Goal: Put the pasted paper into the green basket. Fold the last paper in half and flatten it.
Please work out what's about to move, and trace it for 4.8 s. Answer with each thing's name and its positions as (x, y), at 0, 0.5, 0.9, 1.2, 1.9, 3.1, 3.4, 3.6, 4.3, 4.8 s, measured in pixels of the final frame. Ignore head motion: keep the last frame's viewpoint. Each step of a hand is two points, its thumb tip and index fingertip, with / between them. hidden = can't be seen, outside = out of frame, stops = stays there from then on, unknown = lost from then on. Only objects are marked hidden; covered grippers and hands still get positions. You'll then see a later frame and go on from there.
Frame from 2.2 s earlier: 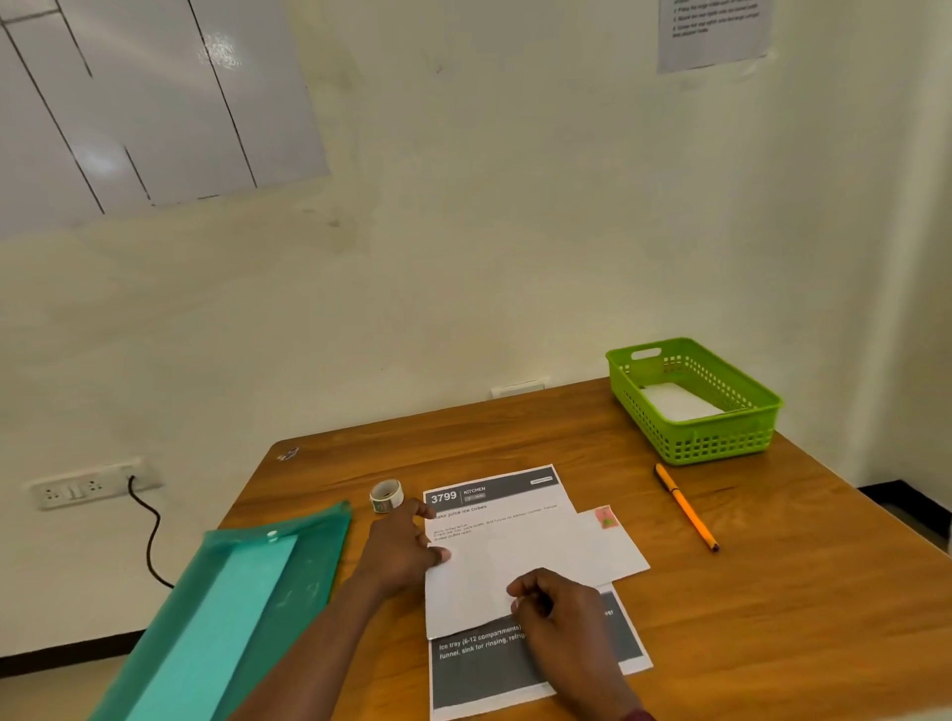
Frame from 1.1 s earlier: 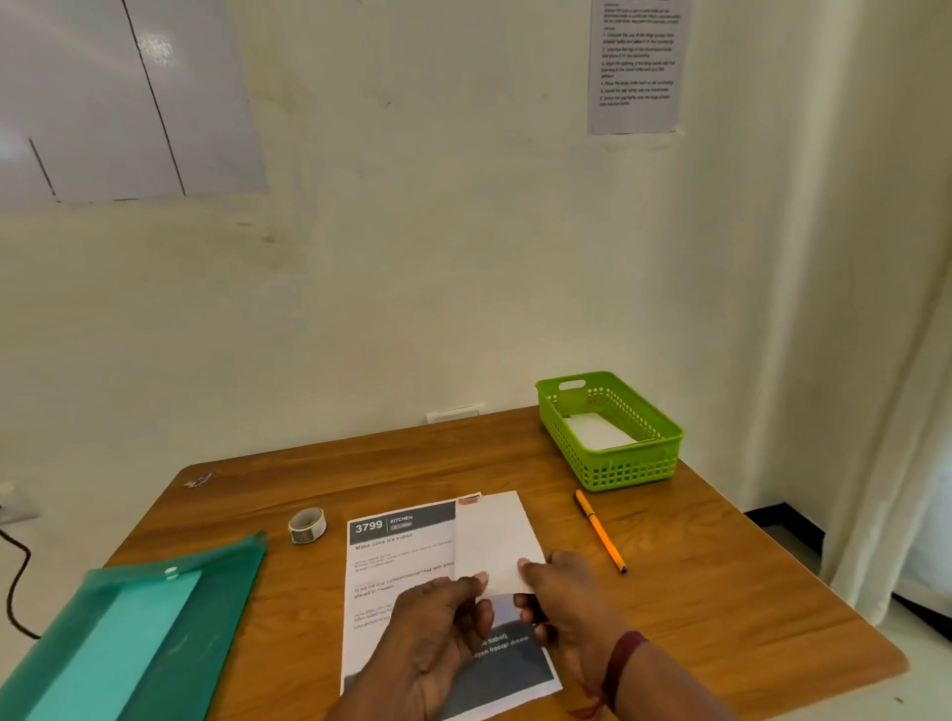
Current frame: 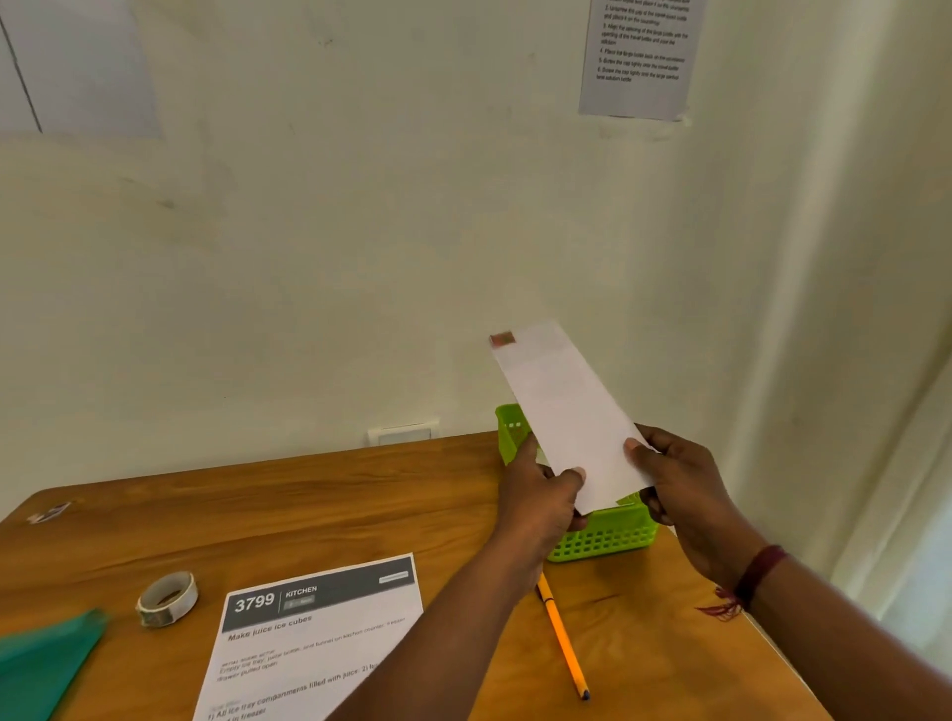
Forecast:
white envelope with stamp: (568, 412) (570, 464) (569, 485) stops
printed paper sheet: (305, 662) (305, 662) (305, 662) (305, 662) (305, 662) (329, 699) (329, 720) outside outside outside
left hand: (580, 472)/(558, 432) (567, 477)/(538, 464) (571, 499)/(537, 466) (525, 552)/(496, 491) (251, 691)/(247, 618) (267, 687)/(291, 541) (267, 689)/(277, 551) (265, 676)/(273, 612) outside/(295, 649) (281, 717)/(280, 640)
right hand: (635, 441)/(621, 428) (611, 461)/(606, 465) (615, 456)/(626, 477) (547, 512)/(547, 485) (339, 703)/(344, 631) (381, 653)/(351, 535) (378, 643)/(342, 548) (366, 641)/(349, 584) outside/(307, 643) outside/(356, 615)

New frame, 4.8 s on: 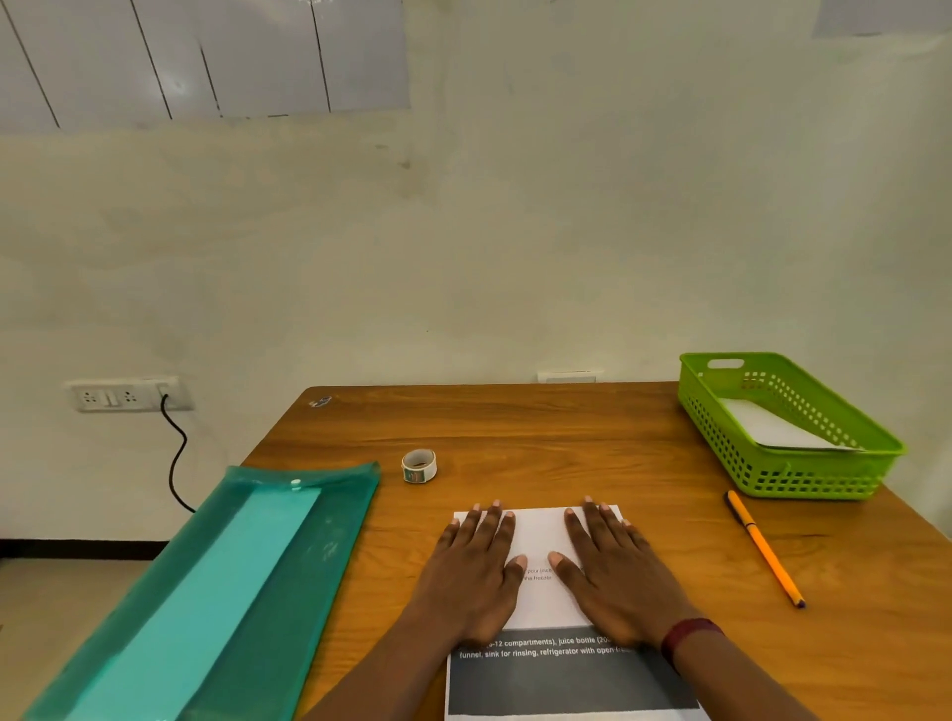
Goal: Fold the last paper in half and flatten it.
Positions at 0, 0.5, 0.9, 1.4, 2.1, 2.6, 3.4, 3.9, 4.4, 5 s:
left hand: (521, 555)/(510, 505) (513, 547)/(499, 498) (516, 556)/(502, 496) (515, 554)/(495, 493) (476, 545)/(487, 534) (519, 585)/(513, 527) (517, 578)/(506, 523) (519, 577)/(513, 511) (517, 580)/(511, 518) (522, 582)/(515, 508)
right hand: (563, 558)/(571, 499) (574, 536)/(576, 498) (575, 544)/(571, 491) (575, 542)/(581, 488) (602, 547)/(592, 536) (561, 581)/(569, 516) (564, 573)/(581, 516) (580, 572)/(582, 524) (582, 576)/(567, 512) (580, 572)/(573, 501)

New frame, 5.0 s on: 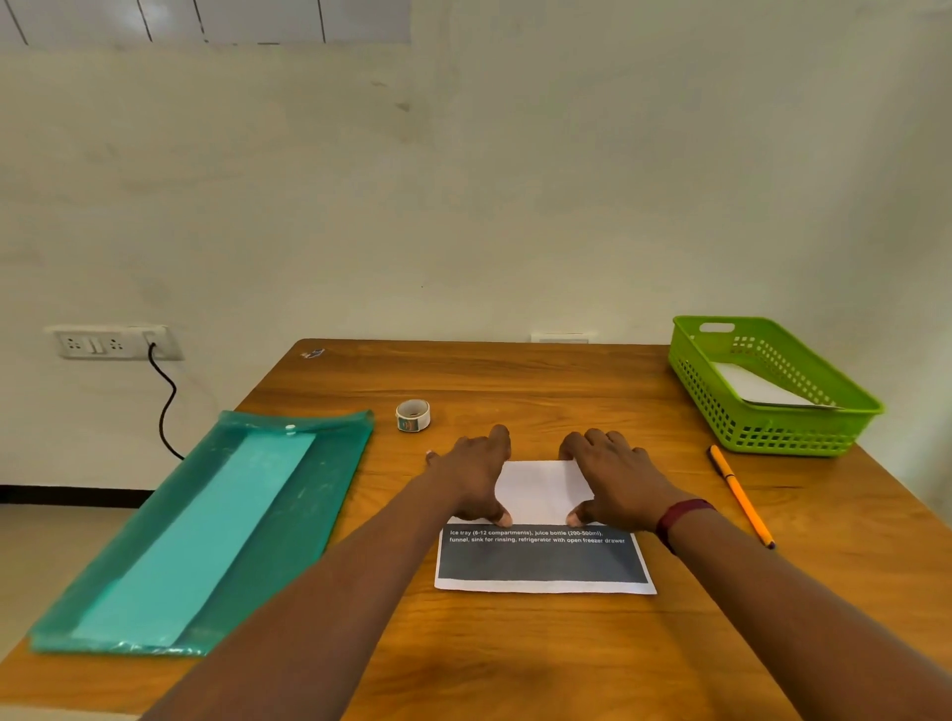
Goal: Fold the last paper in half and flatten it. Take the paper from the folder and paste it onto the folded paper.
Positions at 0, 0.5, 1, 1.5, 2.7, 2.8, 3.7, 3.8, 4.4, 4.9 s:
plain white envelope: (213, 523) (213, 523) (213, 523) (213, 523) (213, 523) (213, 523) (213, 523) (213, 523) (215, 519) (228, 440)
teal plastic folder: (223, 520) (223, 520) (223, 520) (223, 520) (223, 520) (223, 520) (247, 527) (249, 524) (247, 524) (243, 528)
left hand: (511, 522)/(506, 454) (501, 490)/(509, 483) (538, 561)/(526, 494) (525, 550)/(508, 485) (297, 465)/(271, 418) (238, 471)/(216, 437) (177, 480)/(170, 496) (175, 478)/(169, 490) (167, 473)/(155, 471) (191, 484)/(161, 476)
right hand: (566, 514)/(563, 450) (574, 493)/(564, 479) (558, 562)/(563, 487) (547, 559)/(551, 484) (432, 543)/(431, 523) (363, 512)/(375, 500) (300, 413)/(303, 426) (309, 416)/(308, 421) (311, 422)/(307, 430) (306, 359)/(300, 363)

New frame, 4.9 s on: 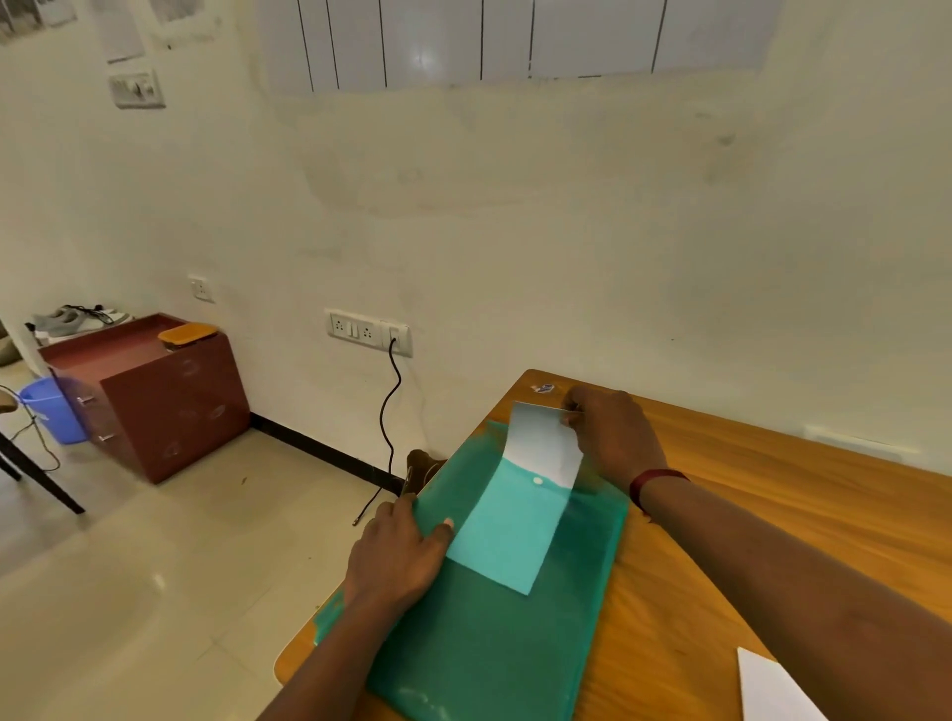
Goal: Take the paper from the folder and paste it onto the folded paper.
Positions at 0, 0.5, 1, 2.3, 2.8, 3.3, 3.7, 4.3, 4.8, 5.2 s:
printed paper sheet: (773, 691) (773, 691) (773, 691) (773, 691) (773, 691) (773, 691) (773, 691) (773, 691) (773, 691) (795, 697)
plain white envelope: (521, 498) (558, 429) (581, 440) (949, 713) (881, 709) outside outside outside (822, 647) (712, 584)
teal plastic folder: (486, 580) (490, 575) (488, 590) (552, 622) stops
left hand: (447, 511)/(417, 488) (448, 517)/(420, 496) (434, 509)/(415, 466) outside/(865, 566) (781, 697)/(798, 595) outside outside/(936, 608) outside/(907, 619) (710, 677)/(731, 549) (637, 603)/(656, 503)
right hand: (575, 410)/(568, 412) (596, 373)/(584, 351) (702, 397)/(706, 392) outside outside/(942, 706) outside outside outside outside outside/(879, 681)

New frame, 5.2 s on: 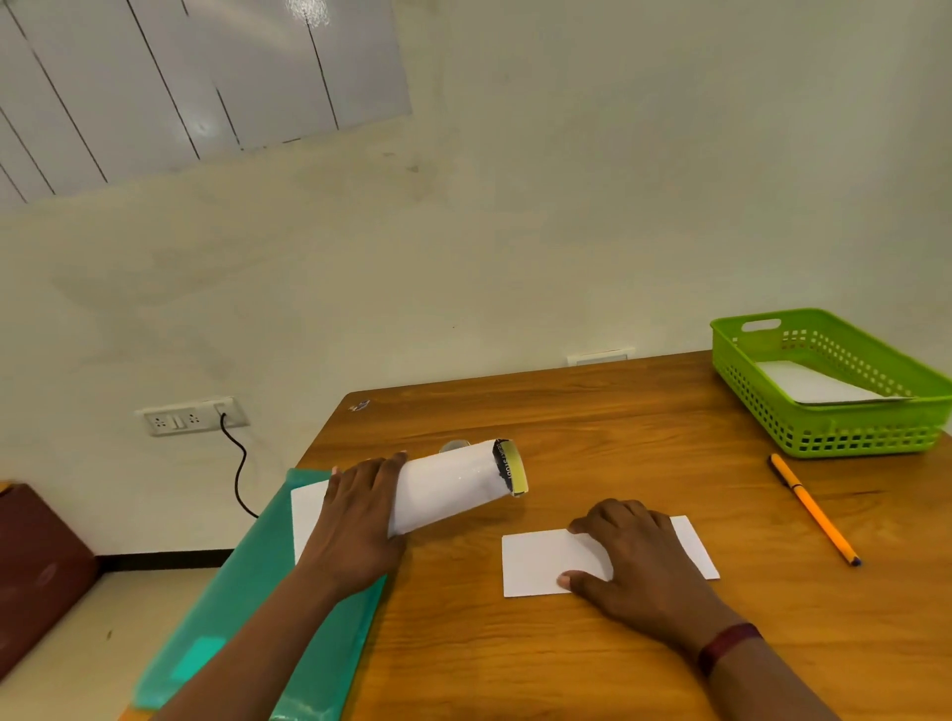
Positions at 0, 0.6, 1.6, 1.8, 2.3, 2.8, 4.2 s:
printed paper sheet: (598, 556) (612, 552) (639, 524) (642, 528) (645, 532) (645, 515) (603, 486)
plain white envelope: (409, 498) (404, 509) (443, 511) (444, 509) (443, 514) (463, 512) (442, 511)
left hand: (412, 540)/(405, 460) (410, 554)/(402, 460) (449, 559)/(447, 456) (451, 564)/(449, 457) (445, 567)/(448, 467) (461, 559)/(465, 462) (456, 560)/(445, 459)
right hand: (559, 569)/(566, 512) (562, 564)/(579, 483) (636, 481)/(626, 466) (635, 483)/(628, 469) (633, 491)/(622, 480) (635, 479)/(639, 449) (659, 478)/(684, 439)

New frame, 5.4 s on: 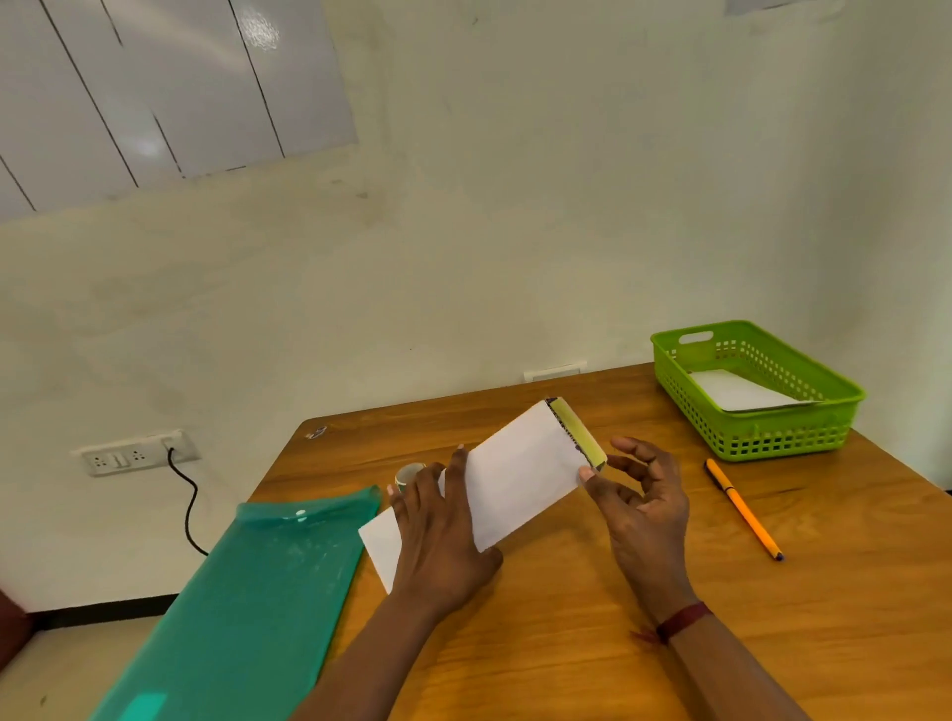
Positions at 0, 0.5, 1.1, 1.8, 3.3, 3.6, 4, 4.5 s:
plain white envelope: (483, 494) (498, 472) (491, 483) (519, 459) (530, 563) stops
left hand: (510, 541)/(456, 443) (501, 431)/(454, 405) (477, 358)/(489, 376) (442, 358)/(452, 348) (510, 563)/(505, 516) (511, 567)/(492, 518) (502, 551)/(485, 515) (405, 494)/(412, 458)
right hand: (583, 466)/(615, 429) (561, 388)/(547, 363) (522, 382)/(522, 366) (565, 473)/(558, 450) (517, 571)/(518, 517) (528, 575)/(536, 514) (548, 556)/(557, 499) (560, 535)/(561, 503)

